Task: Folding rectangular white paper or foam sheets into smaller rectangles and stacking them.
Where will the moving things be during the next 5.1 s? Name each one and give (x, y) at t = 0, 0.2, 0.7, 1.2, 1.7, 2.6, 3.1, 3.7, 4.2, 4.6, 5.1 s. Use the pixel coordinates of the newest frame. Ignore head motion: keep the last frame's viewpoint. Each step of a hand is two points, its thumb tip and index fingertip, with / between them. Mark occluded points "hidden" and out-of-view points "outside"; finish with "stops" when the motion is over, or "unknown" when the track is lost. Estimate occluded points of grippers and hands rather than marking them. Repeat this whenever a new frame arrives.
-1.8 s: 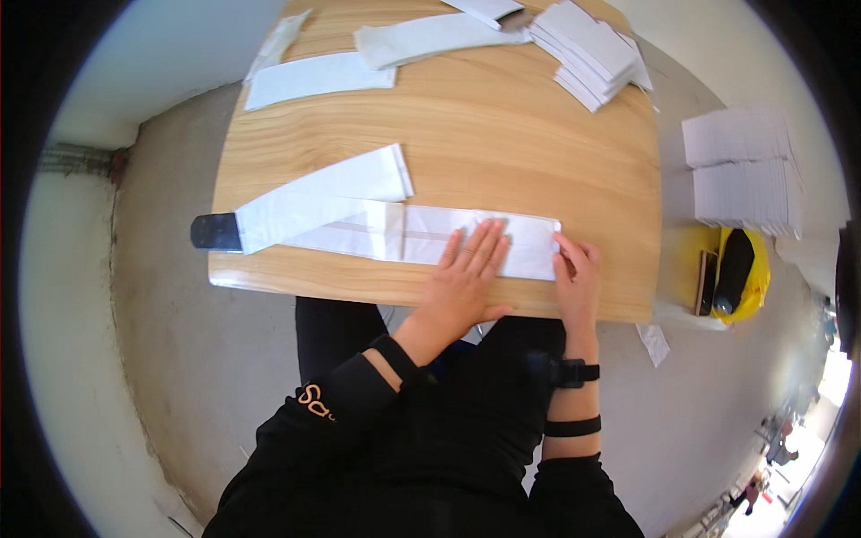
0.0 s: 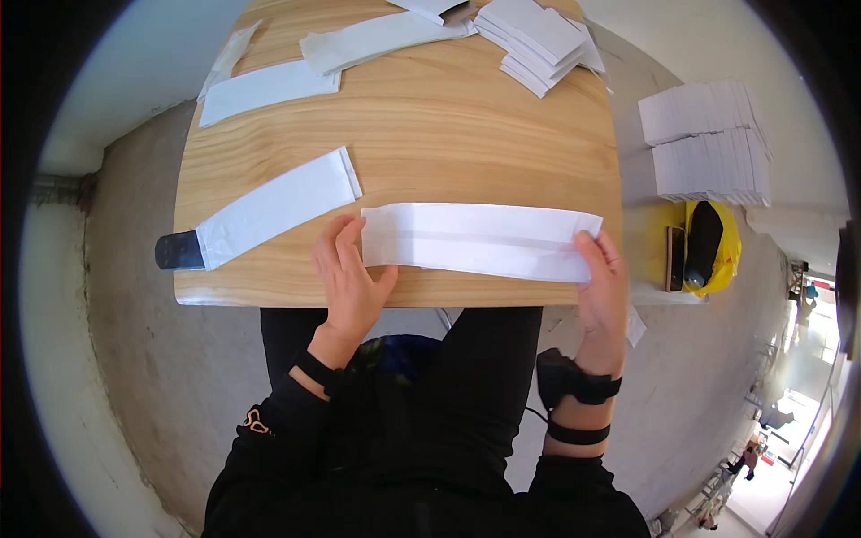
thin white sheet strip: (276, 206) (276, 206) (276, 206) (276, 206) (276, 206) (276, 206) (276, 206) (276, 206) (264, 211) (271, 205) (328, 233)
left hand: (389, 262)/(360, 217) (392, 263)/(388, 244) (394, 264)/(395, 256) (392, 264)/(393, 255) (366, 256)/(360, 251) (474, 279)/(470, 264) (449, 287)/(441, 220) (448, 289)/(439, 227) (330, 208)/(326, 200) (324, 215)/(320, 213) (390, 257)/(386, 251)
right hand: (583, 233)/(572, 221) (594, 234)/(584, 226) (575, 232)/(579, 223) (481, 234)/(481, 215) (441, 247)/(441, 219) (493, 238)/(512, 217) (494, 240)/(515, 218) (507, 245)/(510, 226) (478, 247)/(481, 231) (414, 261)/(415, 245) (399, 253)/(406, 248)

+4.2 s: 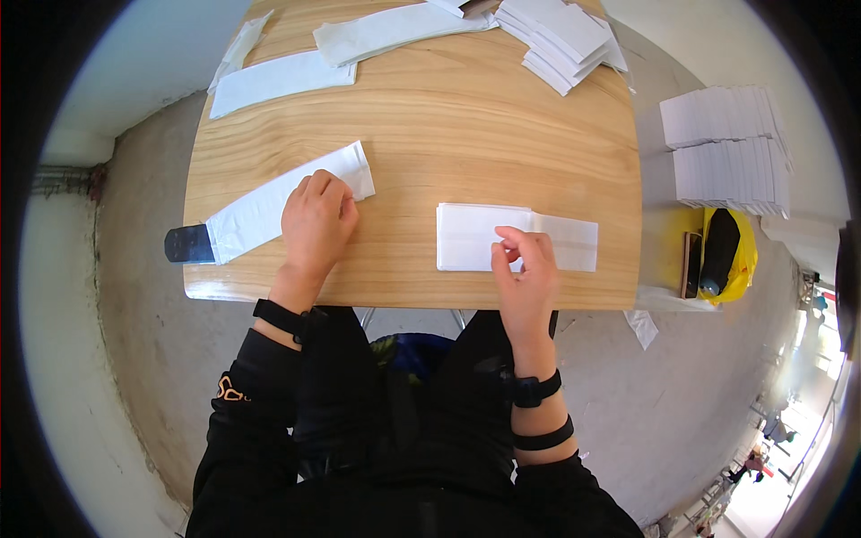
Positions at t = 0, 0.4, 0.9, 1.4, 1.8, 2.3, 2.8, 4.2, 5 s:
thin white sheet strip: (504, 231) (504, 231) (504, 231) (504, 231) (504, 231) (504, 231) (504, 231) (504, 231) (565, 242)
thin white sheet strip: (278, 204) (286, 199) (344, 230) (355, 233) (356, 230) (361, 240) (408, 242) (408, 233) (401, 237)
left hand: (346, 203)/(343, 195) (340, 210)/(336, 208) (407, 256)/(404, 250) (413, 257)/(411, 249) (385, 246)/(386, 242) (401, 261)/(401, 257) (345, 243)/(348, 237) (286, 250)/(276, 236) (469, 307)/(468, 233)
right hand: (498, 249)/(502, 233) (432, 261)/(433, 245) (417, 253)/(424, 247) (432, 256)/(437, 252) (442, 259)/(445, 255) (421, 255)/(453, 224) (496, 243)/(499, 239) (511, 256)/(517, 234) (571, 260)/(590, 253)

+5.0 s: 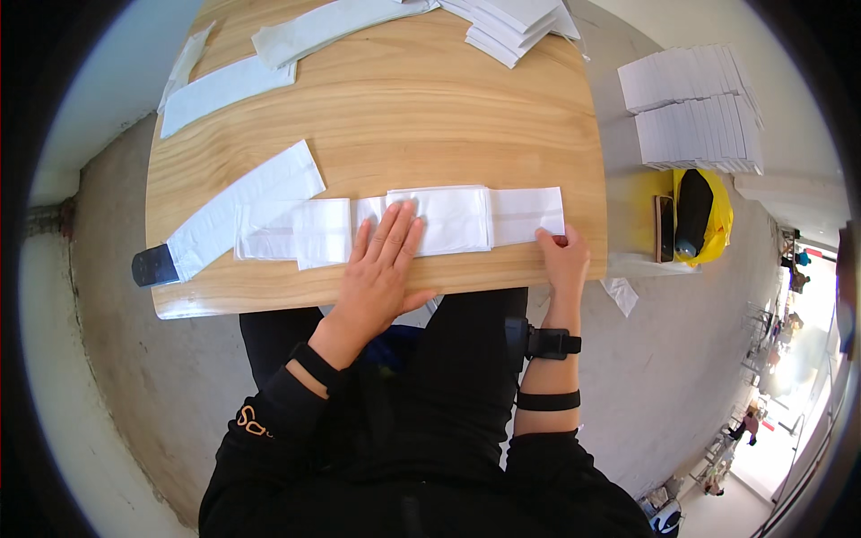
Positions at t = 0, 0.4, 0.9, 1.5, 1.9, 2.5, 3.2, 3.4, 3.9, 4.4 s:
thin white sheet strip: (522, 215) (508, 214) (443, 214) (440, 219) (439, 221) (448, 219) hidden hidden hidden hidden
thin white sheet strip: (350, 231) (350, 231) (350, 231) (350, 231) (350, 231) (350, 231) (350, 231) (346, 230) (342, 230) (407, 232)
left hand: (430, 293)/(419, 218) (431, 281)/(415, 212) (400, 236)/(412, 217) (410, 243)/(407, 222) (406, 245)/(396, 215) (441, 292)/(426, 218) (272, 245)/(241, 227) (265, 248)/(246, 240) (350, 257)/(319, 221) (371, 270)/(325, 215)
right hand: (533, 233)/(553, 224) (524, 228)/(533, 224) (435, 253)/(437, 237) (486, 225)/(486, 202) (482, 226)/(482, 201) (481, 224)/(486, 198) (433, 231)/(435, 210) (435, 232)/(437, 212) (381, 266)/(388, 223) (466, 229)/(460, 210)

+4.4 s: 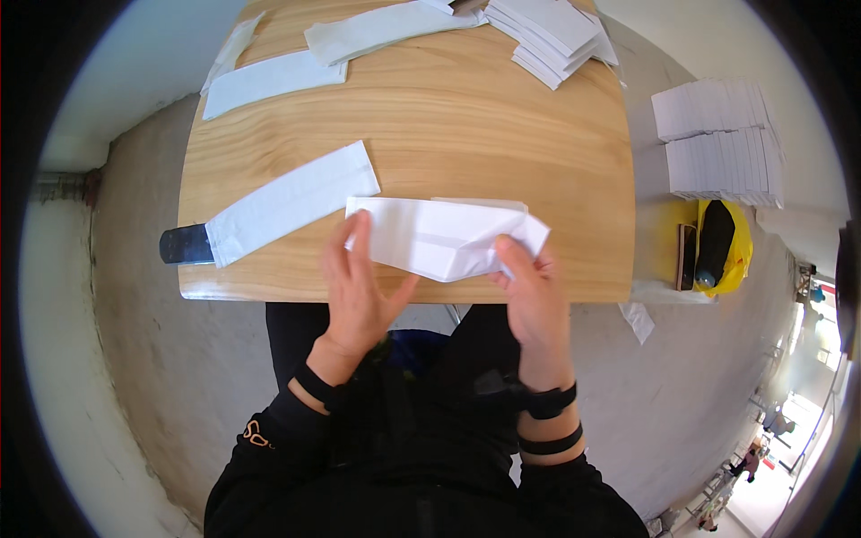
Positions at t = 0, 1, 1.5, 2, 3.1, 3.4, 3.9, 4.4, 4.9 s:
thin white sheet strip: (447, 239) (486, 234) (490, 231) (460, 234) (487, 234) (487, 233) (493, 231) stops
left hand: (405, 274)/(369, 215) (405, 258)/(406, 247) (402, 258)/(405, 247) (349, 249)/(345, 248) (426, 280)/(420, 247) (455, 287)/(450, 222) (474, 293)/(458, 221) (402, 237)/(394, 200) (348, 201)/(345, 199)
right hand: (504, 242)/(499, 224) (584, 238)/(599, 228) (459, 244)/(457, 225) (439, 251)/(451, 211) (505, 228)/(529, 201) (502, 225)/(528, 197) (519, 243)/(534, 214) (532, 250)/(545, 225) (444, 266)/(444, 247)

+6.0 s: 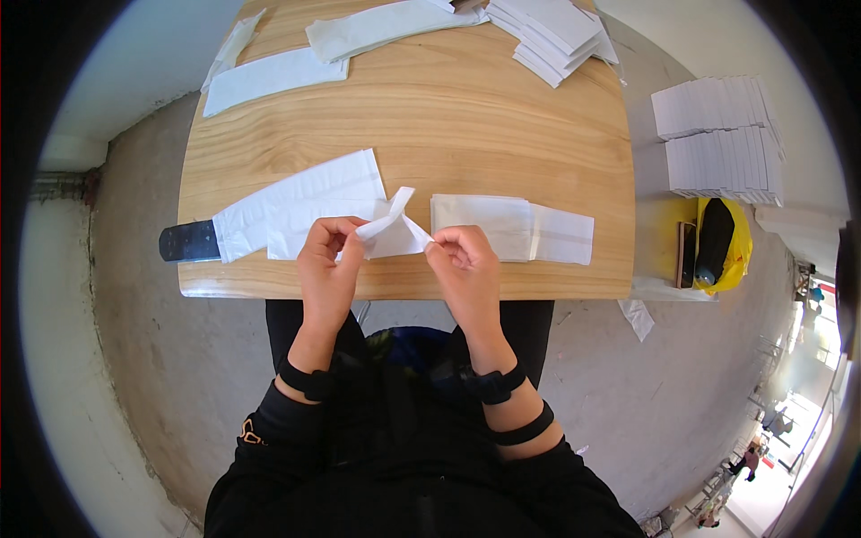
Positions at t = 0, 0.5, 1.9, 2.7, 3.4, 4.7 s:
thin white sheet strip: (506, 230) (506, 230) (506, 230) (506, 230) (559, 236) (485, 228)
thin white sheet strip: (352, 226) (382, 231) (433, 222) (401, 229) (390, 230) (390, 230)
left hand: (359, 234)/(358, 232) (325, 237)/(322, 240) (383, 224)/(381, 224) (371, 269)/(331, 218) (466, 292)/(456, 217) (458, 251)/(452, 226)
right hand: (430, 248)/(433, 243) (459, 239)/(466, 232) (494, 239)/(504, 220) (480, 243)/(490, 218) (572, 250)/(604, 243) (522, 242)/(528, 222)

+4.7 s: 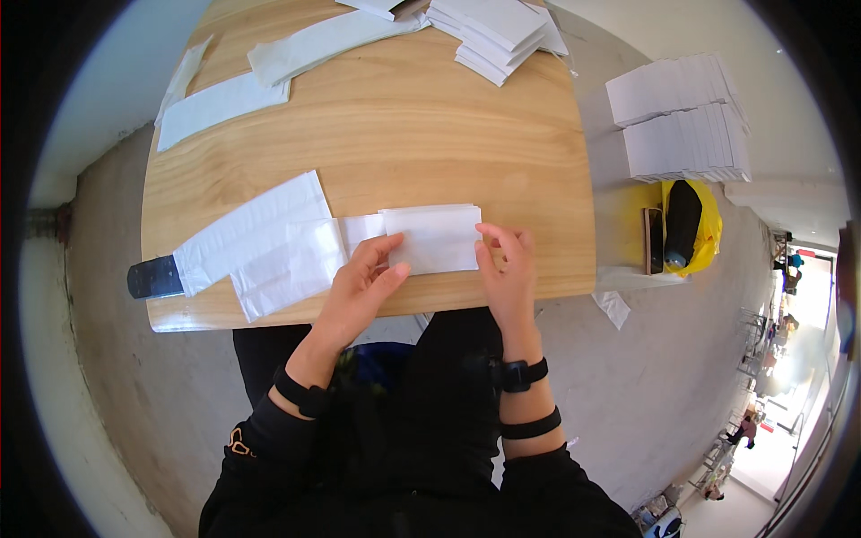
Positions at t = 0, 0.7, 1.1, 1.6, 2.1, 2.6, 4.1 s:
thin white sheet strip: (339, 250) (339, 250) (339, 250) (339, 250) (333, 254) (353, 250) (444, 237)
left hand: (406, 266)/(401, 241) (431, 299)/(427, 233) (442, 303)/(420, 229) (292, 289)/(258, 269) (260, 285)/(252, 283) (395, 308)/(395, 263) (361, 272)/(361, 264)
right hand: (474, 249)/(479, 228) (468, 248)/(472, 224) (481, 247)/(481, 226) (518, 257)/(520, 243) (413, 301)/(412, 280) (403, 261)/(404, 231) (536, 224)/(555, 208)

